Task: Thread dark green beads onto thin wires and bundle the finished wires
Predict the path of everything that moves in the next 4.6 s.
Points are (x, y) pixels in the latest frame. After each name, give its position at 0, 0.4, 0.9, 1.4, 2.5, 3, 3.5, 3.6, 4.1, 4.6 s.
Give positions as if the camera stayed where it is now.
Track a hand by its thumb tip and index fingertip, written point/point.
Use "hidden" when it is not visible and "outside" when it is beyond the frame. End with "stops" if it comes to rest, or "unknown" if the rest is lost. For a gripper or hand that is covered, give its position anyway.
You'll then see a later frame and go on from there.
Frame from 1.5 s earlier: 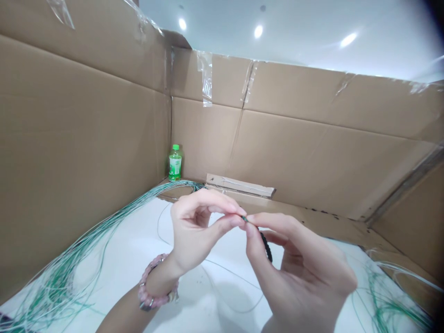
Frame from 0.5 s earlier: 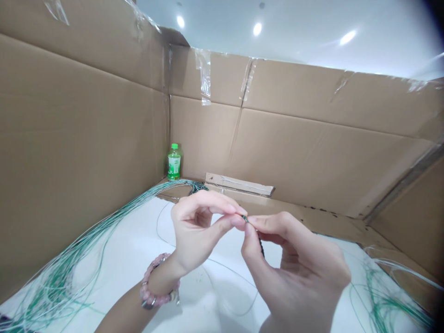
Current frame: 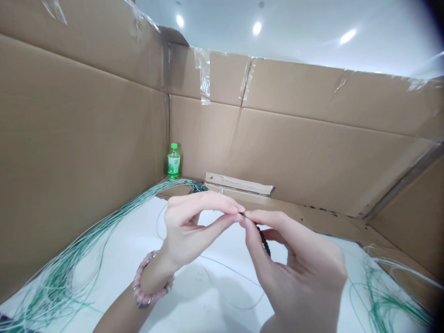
thin wire strand with dark green beads: (265, 243) (256, 233) (242, 217) (243, 217) (264, 245) (278, 229) (293, 213) (278, 211) (269, 245) (270, 245)
dark green bead: (242, 214) (242, 215) (238, 214) (232, 203) hidden hidden hidden hidden hidden hidden
dark green bead: hidden hidden hidden hidden hidden (293, 261) (257, 195) (250, 198) (242, 207) (243, 209)
left hand: (238, 217)/(243, 214) (234, 216)/(248, 212) (232, 215)/(236, 220) (219, 195)/(221, 201) unknown
right hand: (252, 221)/(248, 229) (247, 221)/(246, 226) (244, 220)/(240, 224) (238, 221)/(233, 233) (241, 228)/(250, 227) unknown

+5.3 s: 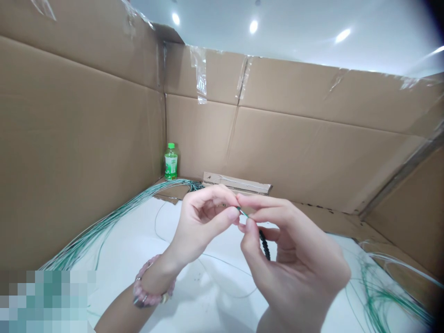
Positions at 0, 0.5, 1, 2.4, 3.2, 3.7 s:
thin wire strand with dark green beads: (265, 245) (264, 244) (265, 245) (262, 241) (260, 241) (256, 235)
dark green bead: (238, 208) (238, 210) (238, 210) (238, 212) stops
left hand: (243, 208)/(242, 212) (241, 210)/(243, 212) (240, 211)/(242, 213) (242, 214)/(244, 215) (235, 216)/(241, 220) (233, 215)/(240, 218)

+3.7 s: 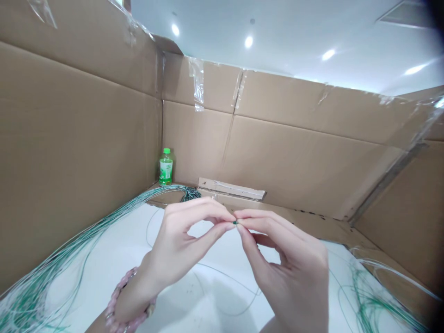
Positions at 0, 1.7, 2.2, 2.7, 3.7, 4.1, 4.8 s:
thin wire strand with dark green beads: (251, 243) hidden hidden (277, 218) (260, 245) (262, 248) (256, 234)
dark green bead: hidden (269, 263) (270, 263) (229, 192) (230, 214) (232, 216) (235, 217)

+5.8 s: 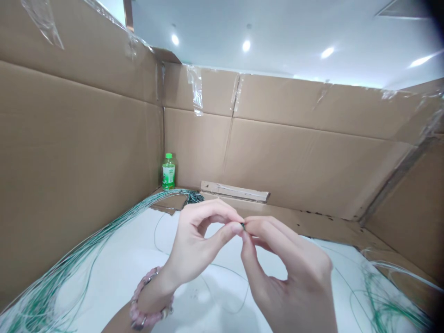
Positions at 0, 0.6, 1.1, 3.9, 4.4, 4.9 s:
thin wire strand with dark green beads: (248, 235) (252, 238) (247, 235) (295, 244) (262, 256) (259, 256)
left hand: (243, 224)/(246, 227) (240, 231)/(245, 237) (240, 227)/(245, 230) unknown
right hand: (251, 233)/(243, 242) (251, 239)/(246, 247) (251, 236)/(247, 240) (270, 221)/(268, 227) (242, 230)/(239, 237) (243, 233)/(235, 238)

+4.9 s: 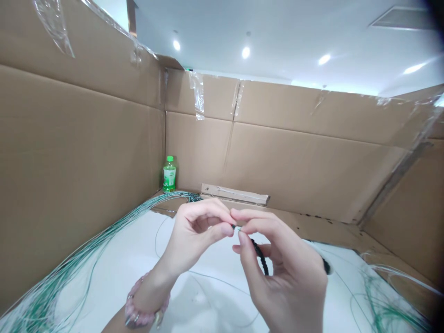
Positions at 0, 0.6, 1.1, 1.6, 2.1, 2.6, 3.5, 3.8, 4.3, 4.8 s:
thin wire strand with dark green beads: (262, 256) (260, 252) (243, 237) (242, 230) (243, 232) (259, 244) (238, 228) (243, 234) (246, 237) (254, 253)
left hand: (237, 227)/(238, 226) (235, 226)/(239, 228) (235, 224)/(236, 229) (230, 219)/(232, 225) (233, 223)/(234, 227) (234, 222)/(236, 224) (232, 221)/(232, 228) (231, 221)/(232, 228) (232, 223)/(235, 228) (234, 224)/(235, 230)
right hand: (245, 235)/(238, 239) (244, 234)/(237, 238) (240, 230)/(235, 240) (240, 230)/(237, 232) (244, 228)/(238, 233) (244, 227)/(238, 233) (235, 229)/(235, 235) (238, 231)/(237, 231) (242, 235)/(238, 238) (245, 235)/(239, 241)

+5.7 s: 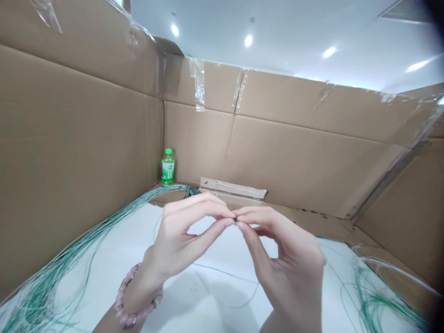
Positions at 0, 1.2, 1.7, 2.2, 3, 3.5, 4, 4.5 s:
thin wire strand with dark green beads: (248, 229) hidden hidden (274, 223) (266, 246) (264, 244) (269, 246) (267, 251)
dark green bead: hidden (277, 268) (280, 267) (268, 254) (234, 214) (236, 215) (235, 218) (235, 223)

